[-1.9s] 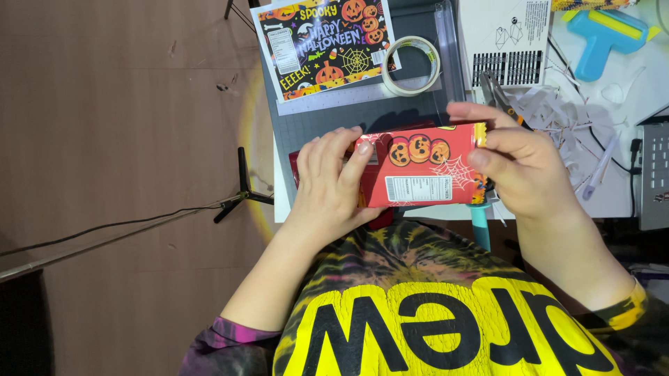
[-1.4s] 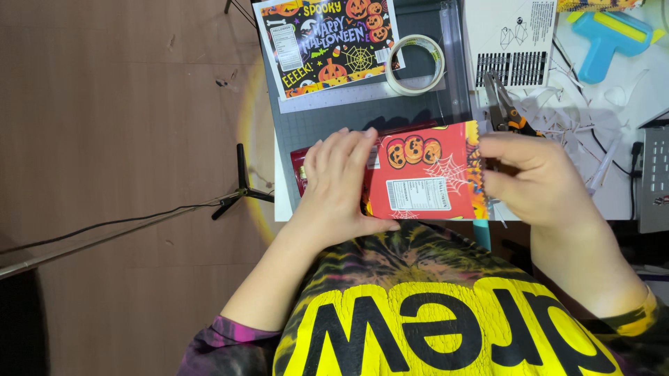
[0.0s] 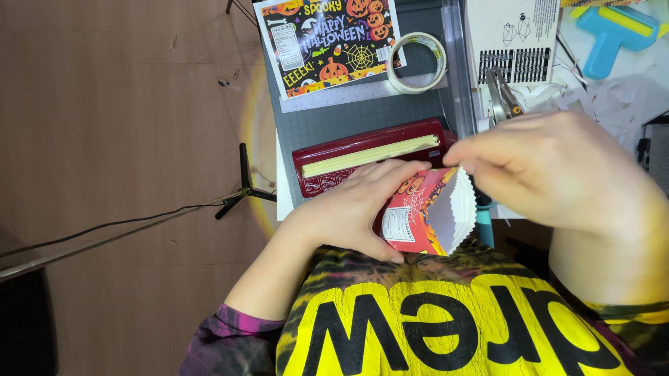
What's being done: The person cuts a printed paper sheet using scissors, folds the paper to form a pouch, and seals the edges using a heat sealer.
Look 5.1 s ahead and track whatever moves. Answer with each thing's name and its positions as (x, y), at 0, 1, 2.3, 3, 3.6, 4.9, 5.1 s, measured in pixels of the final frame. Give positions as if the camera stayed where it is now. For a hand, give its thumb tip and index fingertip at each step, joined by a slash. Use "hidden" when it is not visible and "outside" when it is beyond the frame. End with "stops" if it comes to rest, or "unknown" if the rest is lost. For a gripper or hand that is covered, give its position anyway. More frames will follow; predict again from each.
red Halloween paper pouch: (423, 211) (430, 196) (400, 172) (433, 208) (444, 219) (427, 211) (419, 200)
left hand: (400, 264)/(426, 165) (417, 252)/(425, 148) (351, 173)/(441, 166) (392, 229)/(430, 197) (425, 197)/(422, 193) (409, 171)/(409, 156) (370, 174)/(432, 181)
right hand: (478, 163)/(453, 158) (462, 162)/(450, 154) (468, 152)/(458, 130) (473, 214)/(485, 199) (479, 203)/(505, 177) (473, 186)/(468, 155) (477, 178)/(480, 151)

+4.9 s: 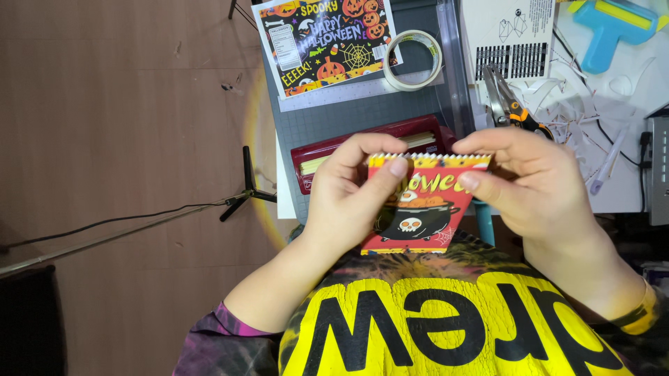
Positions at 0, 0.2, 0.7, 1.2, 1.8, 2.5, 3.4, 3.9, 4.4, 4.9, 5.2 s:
red Halloween paper pouch: (420, 204) (413, 194) (426, 200) (443, 236) (470, 298) (518, 293) (522, 231) (505, 221) (504, 223) (509, 225) (485, 216)
left hand: (400, 163)/(401, 149) (363, 168)/(426, 175) (408, 246)/(434, 155) (444, 284)/(436, 184) (467, 333)/(477, 250) (458, 286)/(463, 202) (446, 239)/(433, 223) (439, 233)/(425, 217) (444, 230)/(430, 214) (450, 233)/(437, 216) (440, 232)/(424, 204)
right hand: (465, 179)/(460, 148) (470, 170)/(473, 144) (472, 248)/(489, 122) (471, 165)/(424, 158) (447, 244)/(450, 204) (472, 295)/(541, 230) (541, 258)/(530, 197) (527, 238)/(521, 199) (519, 242)/(505, 203) (527, 248)/(511, 211) (506, 245)/(489, 222)

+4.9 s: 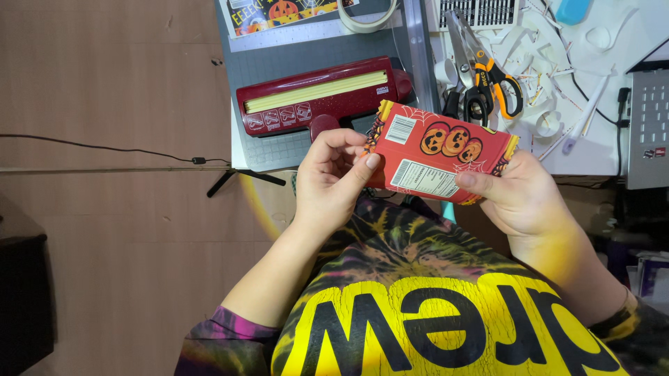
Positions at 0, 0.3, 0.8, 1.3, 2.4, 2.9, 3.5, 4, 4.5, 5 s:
red Halloween paper pouch: (439, 154) (418, 146) (394, 146) (313, 99) (261, 49) (334, 55) (355, 37) (374, 27) outside outside
left hand: (376, 159)/(363, 142) (364, 157)/(351, 129) (396, 209)/(396, 113) (345, 166)/(277, 39) (192, 13)/outside (325, 61)/(336, 43) (340, 36)/(347, 25) (351, 12)/(353, 4) (345, 31)/outside (312, 68)/(314, 49)
right hand: (459, 180)/(449, 145) (444, 181)/(430, 161) (419, 154)/(411, 152) (400, 162)/(404, 88) (340, 110)/(339, 91) (351, 87)/(388, 48) (423, 2)/(420, 2) (434, 53)/(431, 41) (465, 9)/(471, 1) outside

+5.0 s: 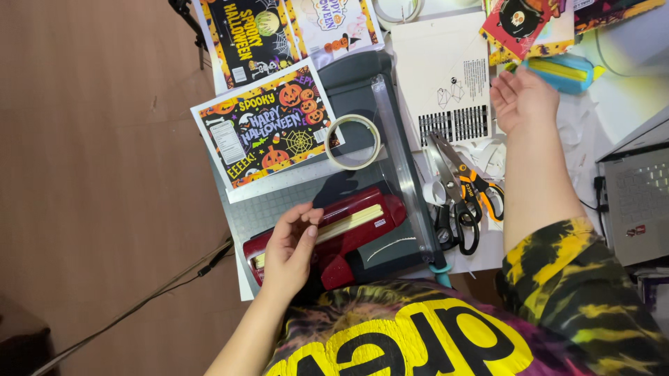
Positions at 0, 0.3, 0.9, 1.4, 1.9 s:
thin white paper strip: (390, 243) (390, 243) (390, 243) (386, 272) hidden
left hand: (311, 229)/(310, 207) (288, 231)/(283, 212) (291, 253)/(282, 227) (293, 254)/(287, 228) (276, 236)/(273, 211)
right hand: (517, 66)/(515, 68) (487, 110)/(494, 105) (388, 245)/(387, 238) (384, 281)/(378, 276) (347, 278)/(369, 232)

